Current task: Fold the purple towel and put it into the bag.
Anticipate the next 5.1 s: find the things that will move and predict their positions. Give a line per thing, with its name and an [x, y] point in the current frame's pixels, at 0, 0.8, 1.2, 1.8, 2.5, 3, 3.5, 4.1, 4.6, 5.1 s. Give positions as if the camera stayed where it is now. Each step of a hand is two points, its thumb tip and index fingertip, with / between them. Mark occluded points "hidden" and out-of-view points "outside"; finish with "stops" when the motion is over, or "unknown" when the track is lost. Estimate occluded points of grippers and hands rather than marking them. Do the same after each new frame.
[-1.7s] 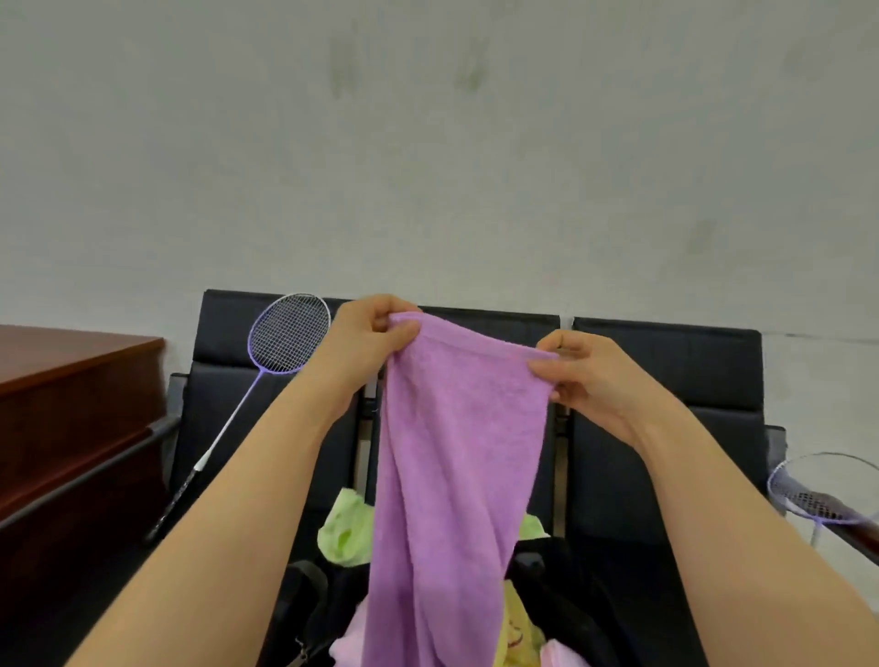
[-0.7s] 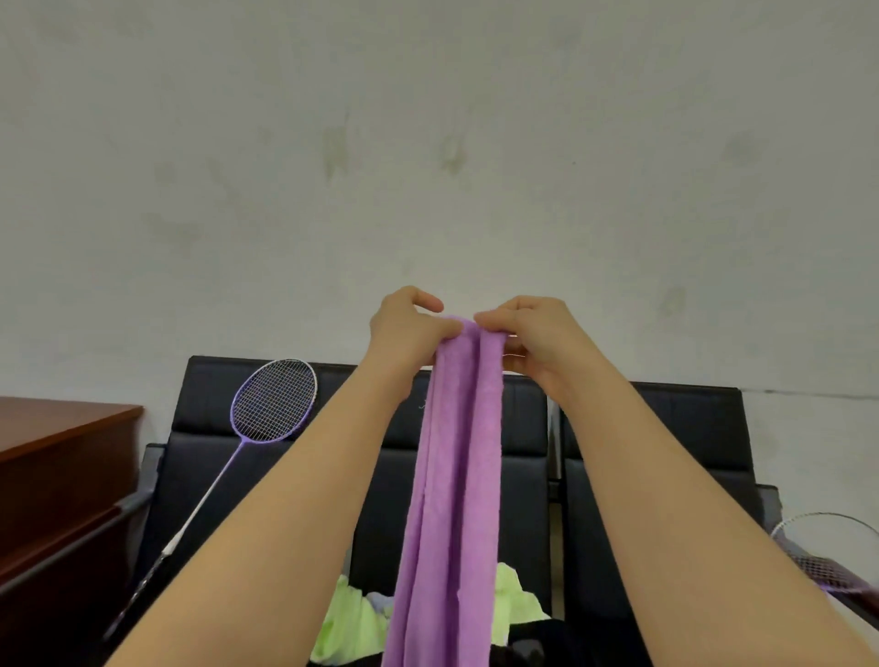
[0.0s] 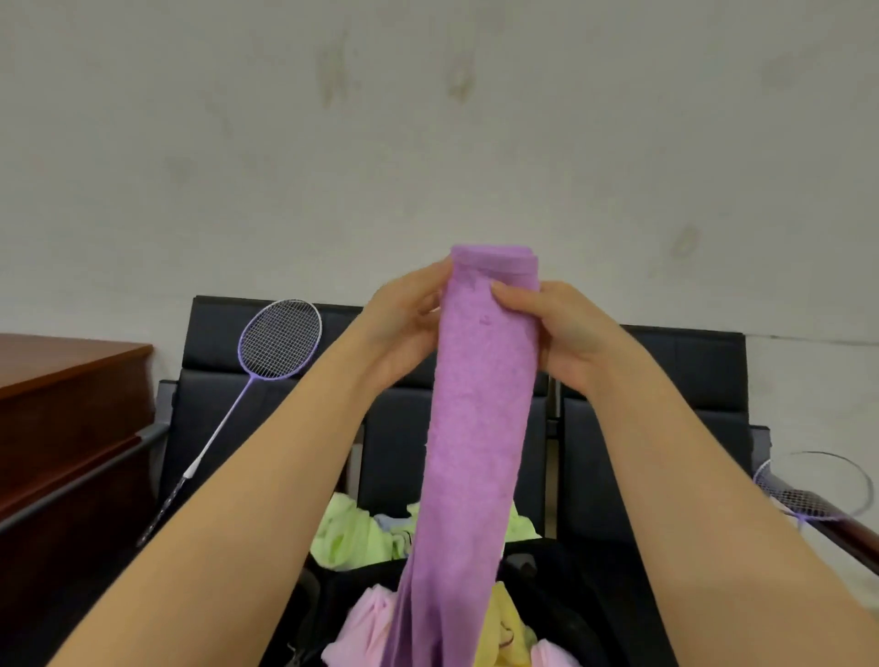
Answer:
purple towel: [470, 461] outside [479, 596] [513, 452] [457, 642] outside outside [439, 638] [434, 635] [442, 631]
left hand: [472, 268]/[477, 274] [467, 466]/[481, 472] [470, 436]/[476, 429] [498, 239]/[503, 228] [484, 413]/[450, 386] [457, 499]/[421, 436] [465, 519]/[425, 440] [443, 510]/[419, 425] [439, 506]/[436, 459] [436, 486]/[428, 481]
right hand: [485, 289]/[475, 295] [470, 500]/[456, 500] [504, 384]/[485, 390] [530, 282]/[511, 232] [487, 451]/[490, 381] [462, 530]/[465, 460] [467, 482]/[461, 485] [450, 499]/[453, 460] [455, 502]/[456, 468] [466, 480]/[469, 480]

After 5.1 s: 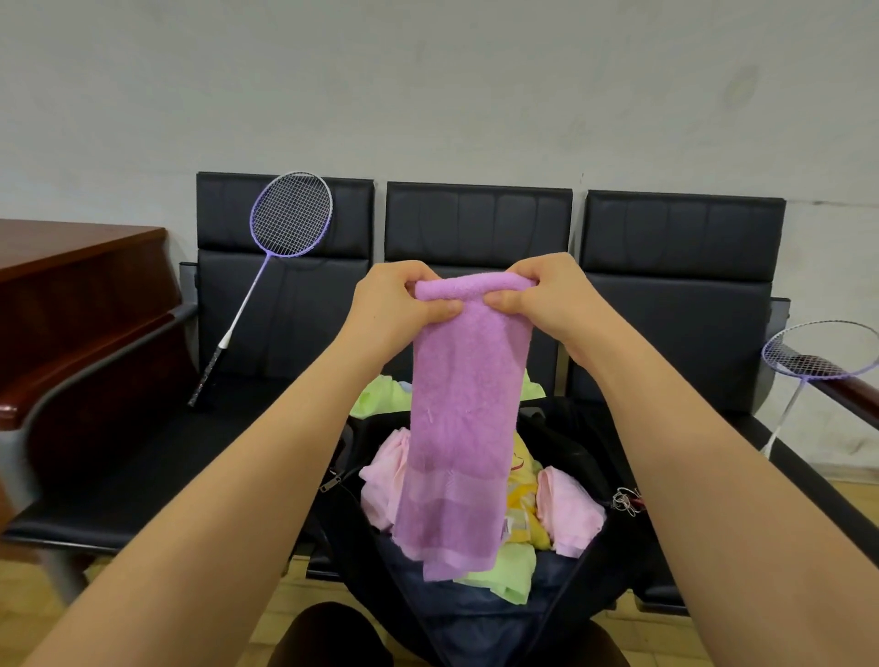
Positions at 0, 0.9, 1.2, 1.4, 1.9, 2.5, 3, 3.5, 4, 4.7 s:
purple towel: [464, 419] [477, 494] [478, 494] [465, 496] [474, 474] [484, 451] [464, 473] [473, 504] [449, 558] [438, 555]
left hand: [457, 303]/[450, 296] [465, 378]/[461, 381] [492, 454]/[472, 390] [475, 439]/[451, 381] [467, 407]/[468, 417] [481, 453]/[468, 461] [454, 454]/[458, 456] [465, 490]/[464, 473] [449, 481]/[420, 457] [405, 458]/[400, 469]
right hand: [487, 298]/[489, 299] [477, 420]/[489, 356] [482, 403]/[478, 386] [460, 435]/[466, 389] [477, 409]/[472, 409] [485, 416]/[479, 403] [473, 435]/[463, 442] [482, 460]/[471, 458] [472, 492]/[468, 477] [446, 464]/[462, 463]

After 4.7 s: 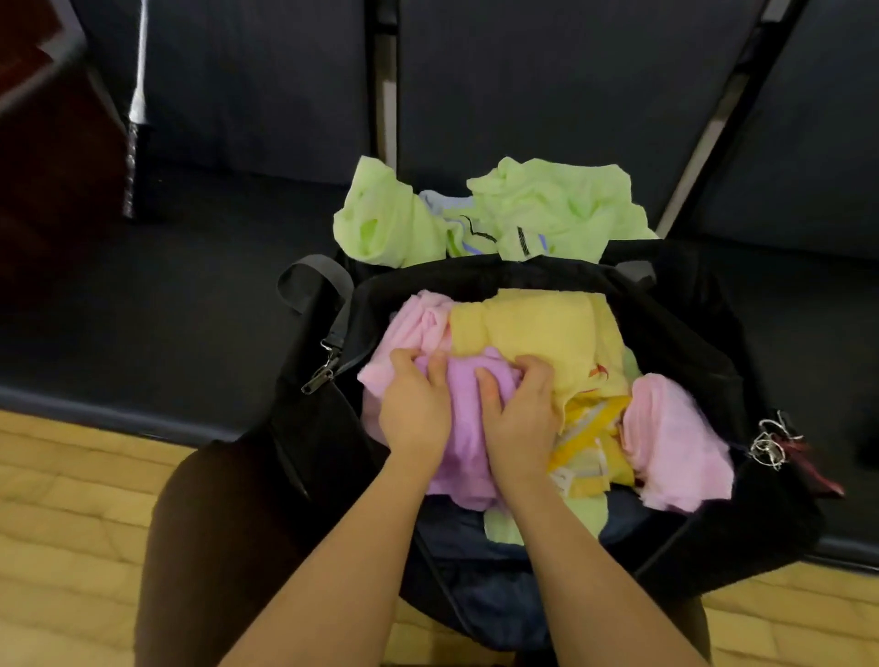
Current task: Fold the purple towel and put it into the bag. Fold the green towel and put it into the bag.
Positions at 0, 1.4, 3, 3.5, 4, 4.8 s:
light green towel: [385, 223] [380, 197] outside outside outside outside
left hand: [429, 350]/[421, 363] [382, 206]/[386, 232] [406, 472]/[388, 436] [412, 579]/[410, 566] [390, 610]/[360, 459] [495, 557]/[470, 579]
right hand: [492, 366]/[516, 361] [425, 204]/[436, 230] [373, 412]/[361, 399] [407, 455]/[400, 436] [408, 461]/[415, 435] [479, 574]/[421, 535]

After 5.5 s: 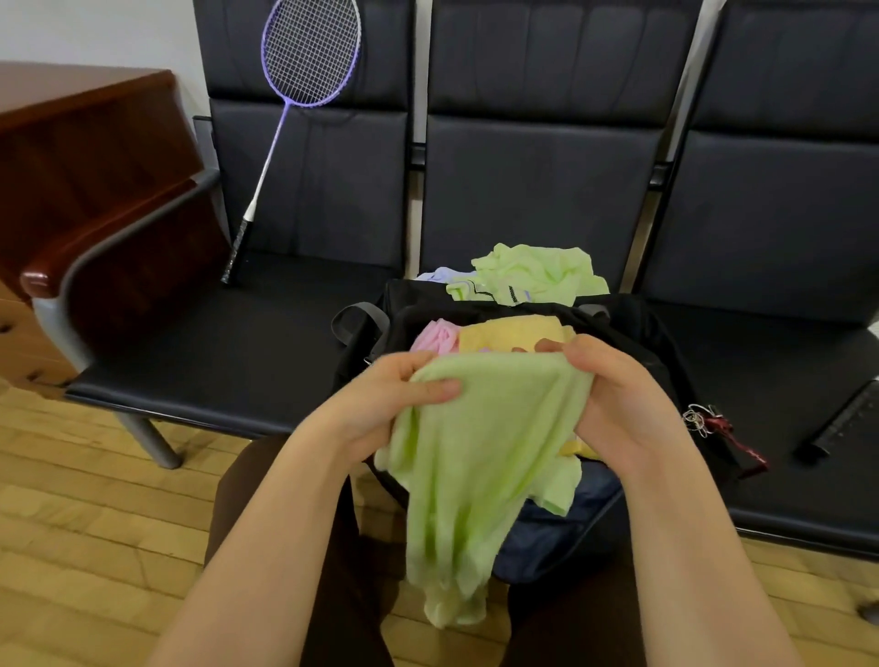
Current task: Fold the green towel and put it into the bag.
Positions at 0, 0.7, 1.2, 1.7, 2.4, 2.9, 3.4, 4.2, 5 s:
light green towel: [478, 461] [503, 424] [503, 440] [506, 436] [500, 478] [497, 451] [497, 292] [492, 231] [477, 201]
left hand: [468, 398]/[474, 384] [470, 337]/[459, 339] [573, 260]/[526, 307] [477, 305]/[486, 324] [530, 293]/[532, 314] [505, 291]/[531, 288] [481, 92]/[512, 76] outside outside
right hand: [557, 351]/[582, 360] [605, 305]/[618, 282] [555, 301]/[544, 282] [597, 309]/[587, 293] [495, 337]/[488, 327] [523, 332]/[530, 312] [597, 163]/[642, 165] outside outside

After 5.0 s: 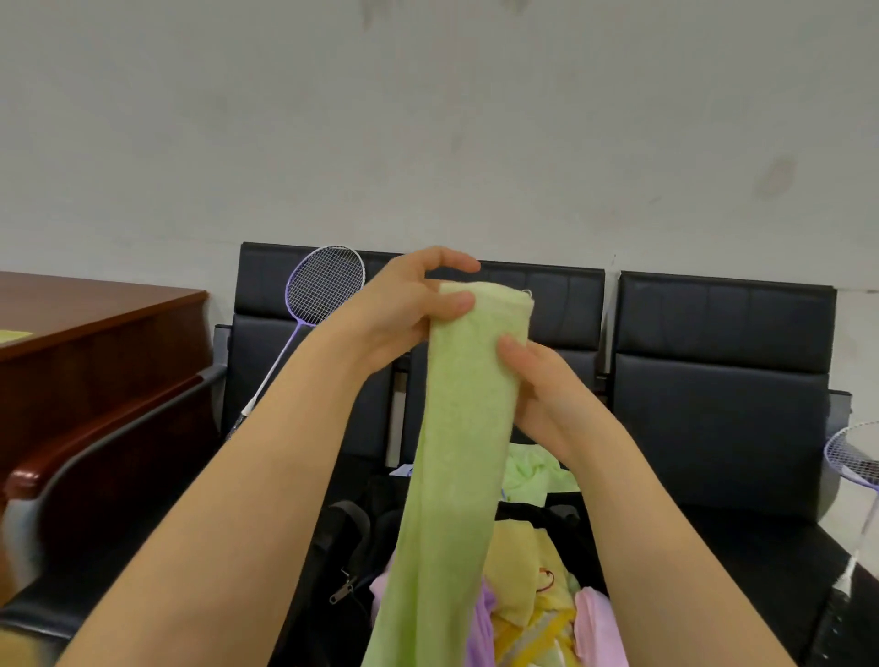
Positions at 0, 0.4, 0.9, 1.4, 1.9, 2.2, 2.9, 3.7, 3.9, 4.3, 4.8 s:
light green towel: [453, 474] [437, 474] [484, 586] outside outside outside outside [464, 645] [480, 635] [494, 615] [475, 599]
left hand: [469, 304]/[482, 274] [444, 274]/[457, 290] [501, 432]/[519, 420] [486, 620]/[487, 623] [467, 648]/[474, 626] [453, 649]/[433, 644] [430, 610]/[418, 602] [487, 552]/[472, 445] [497, 471]/[473, 409] [503, 521]/[491, 442] [477, 492]/[468, 404]
right hand: [485, 336]/[462, 338] [469, 273]/[449, 283] [579, 345]/[494, 387] [503, 598]/[480, 589] [503, 634]/[477, 630] [489, 607]/[465, 596] [469, 646]/[485, 573] [495, 454]/[494, 429] [495, 478]/[498, 440] [513, 460]/[514, 429] [508, 487]/[502, 450]

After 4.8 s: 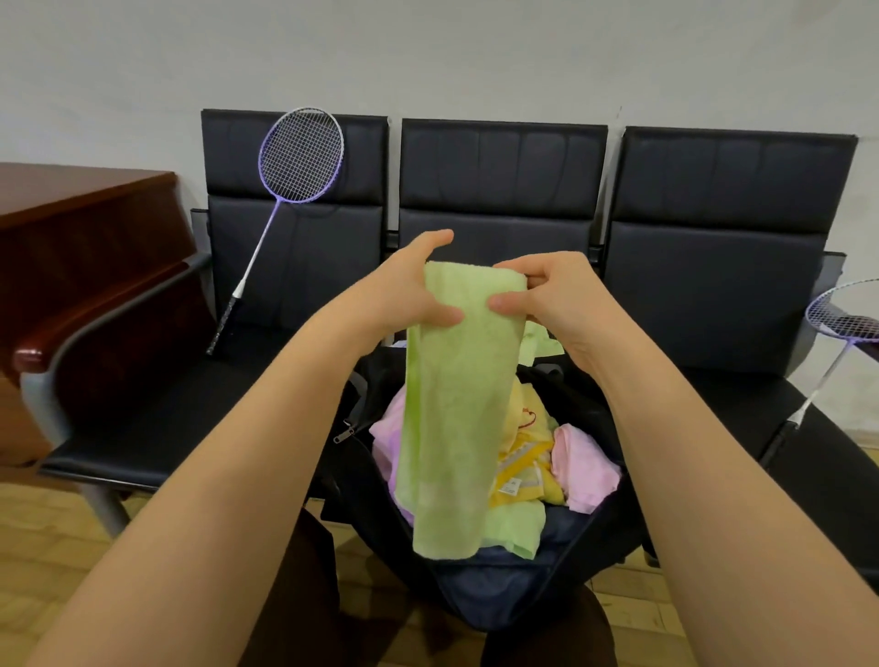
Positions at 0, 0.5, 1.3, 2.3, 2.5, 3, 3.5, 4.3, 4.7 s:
light green towel: [457, 406] [458, 372] [466, 457] [441, 457] [448, 468] [444, 462] [462, 423] [499, 469] [578, 455]
left hand: [459, 314]/[450, 235] [470, 289]/[465, 270] [465, 409]/[434, 351] [452, 404]/[425, 350] [455, 422]/[442, 372] [465, 409]/[453, 399] [480, 440]/[459, 433] [496, 461]/[495, 449] [564, 423]/[547, 427]
right hand: [488, 307]/[483, 275] [486, 241]/[490, 249] [471, 374]/[468, 355] [453, 419]/[450, 362] [446, 429]/[458, 375] [458, 397]/[449, 399] [472, 395]/[463, 385] [509, 442]/[499, 446] [588, 431]/[596, 424]

